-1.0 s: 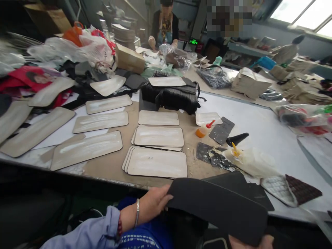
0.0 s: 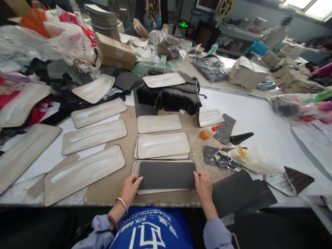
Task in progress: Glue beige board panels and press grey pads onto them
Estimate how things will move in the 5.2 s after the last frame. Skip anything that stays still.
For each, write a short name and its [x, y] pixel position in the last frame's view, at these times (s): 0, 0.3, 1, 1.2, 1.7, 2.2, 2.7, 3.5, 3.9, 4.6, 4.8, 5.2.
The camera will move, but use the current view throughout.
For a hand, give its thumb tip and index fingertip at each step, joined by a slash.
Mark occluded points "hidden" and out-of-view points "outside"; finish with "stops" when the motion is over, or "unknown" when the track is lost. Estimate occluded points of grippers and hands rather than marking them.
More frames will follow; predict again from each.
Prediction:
left hand: [141, 177]/[137, 183] [142, 178]/[139, 182] [138, 179]/[134, 179] [137, 178]/[133, 178] [137, 179]/[134, 178] [135, 178]/[131, 178] [131, 177]/[127, 178] [145, 190]/[149, 178] [147, 188]/[150, 175] [134, 173]/[132, 174] [133, 174]/[132, 176] [135, 167]/[134, 162]
right hand: [195, 172]/[196, 177] [193, 172]/[195, 177] [190, 171]/[192, 177] stops

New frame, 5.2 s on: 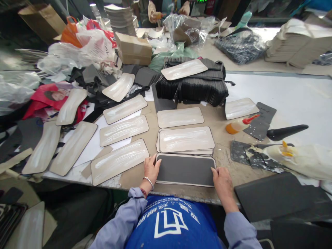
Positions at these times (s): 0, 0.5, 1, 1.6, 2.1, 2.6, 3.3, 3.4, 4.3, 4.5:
left hand: [159, 161]/[157, 156] [160, 158]/[159, 159] [158, 158]/[159, 162] [159, 158]/[157, 163] [153, 158]/[154, 161] [176, 172]/[178, 160] [176, 173]/[178, 160] [176, 173]/[179, 160] [156, 145]/[158, 144] [155, 144]/[156, 142]
right hand: [214, 168]/[216, 175] [215, 168]/[216, 175] [214, 167]/[215, 174] [215, 168]/[216, 175] [213, 168]/[216, 174] [214, 169]/[216, 175] [190, 173]/[195, 161] [207, 170]/[213, 161] [212, 140]/[210, 141] [209, 138]/[208, 139]

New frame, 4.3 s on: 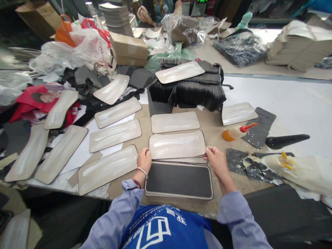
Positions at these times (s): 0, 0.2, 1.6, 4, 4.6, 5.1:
dark grey pad: [275, 206] [275, 206] [275, 206] [275, 206] [274, 213] [270, 224]
glue-smeared beige panel: [177, 145] [176, 144] hidden [177, 180] stops
left hand: [148, 152]/[150, 150] [147, 150]/[148, 148] [158, 150]/[166, 150] [146, 178]/[145, 176] [216, 213]/[213, 215] [238, 231]/[253, 210]

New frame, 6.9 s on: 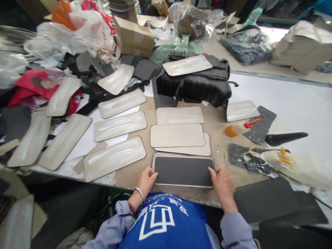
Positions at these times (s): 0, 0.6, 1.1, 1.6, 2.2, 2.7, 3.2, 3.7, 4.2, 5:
left hand: [156, 173]/[153, 176] [152, 173]/[152, 172] [153, 172]/[152, 169] [154, 173]/[153, 163] [154, 173]/[153, 163] [152, 173]/[154, 164] [168, 176]/[168, 166] [194, 188]/[196, 180] [82, 176]/[82, 173] [78, 178]/[78, 178]
right hand: [210, 168]/[215, 172] [208, 168]/[212, 169] [210, 169]/[212, 169] [210, 169]/[212, 170] [212, 169]/[212, 170] [229, 184]/[232, 183] [237, 202]/[240, 196] [252, 207]/[251, 207] [182, 169]/[181, 165] [140, 152]/[141, 153]

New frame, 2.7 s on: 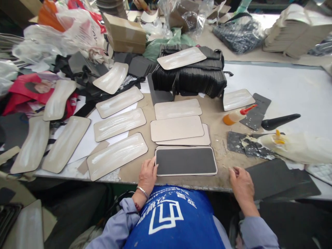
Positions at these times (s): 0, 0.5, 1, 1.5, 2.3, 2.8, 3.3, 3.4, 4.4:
dark grey pad: [269, 179] [269, 179] [262, 181] hidden hidden [260, 178] stops
glue-smeared beige panel: [117, 156] [117, 156] [117, 156] [119, 153] [116, 156] [111, 159] [184, 161] [184, 162] [181, 163]
left hand: [156, 165]/[156, 157] [171, 166]/[171, 157] [196, 174]/[198, 167] [87, 174]/[88, 171] [84, 177]/[84, 177] [83, 174]/[83, 172] [159, 168]/[155, 165] [159, 169]/[155, 166] [205, 177]/[203, 170]
right hand: [230, 168]/[232, 168] [238, 185]/[240, 179] [252, 187]/[251, 187] [184, 158]/[183, 155] [142, 147]/[143, 148] [149, 152]/[149, 154] [221, 166]/[221, 168] [229, 171]/[227, 172] [238, 186]/[241, 182]

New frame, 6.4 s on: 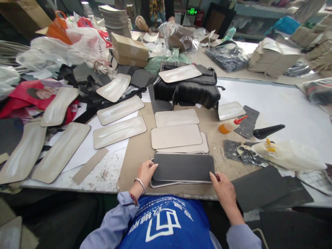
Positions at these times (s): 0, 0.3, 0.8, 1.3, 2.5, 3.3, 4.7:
dark grey pad: [183, 167] [181, 169] [181, 169] [182, 168] [180, 167] [183, 167] [172, 170]
glue-smeared beige panel: [182, 181] [182, 181] [182, 181] [182, 181] [184, 167] [184, 168] [182, 167]
left hand: [158, 165]/[154, 170] [158, 164]/[155, 170] [159, 164]/[156, 169] [158, 164]/[154, 166] stops
right hand: [212, 174]/[214, 180] [210, 173]/[212, 179] [212, 173]/[212, 179] [211, 173]/[213, 179] [211, 172]/[214, 173] [210, 172]/[214, 173] [206, 168]/[202, 164]

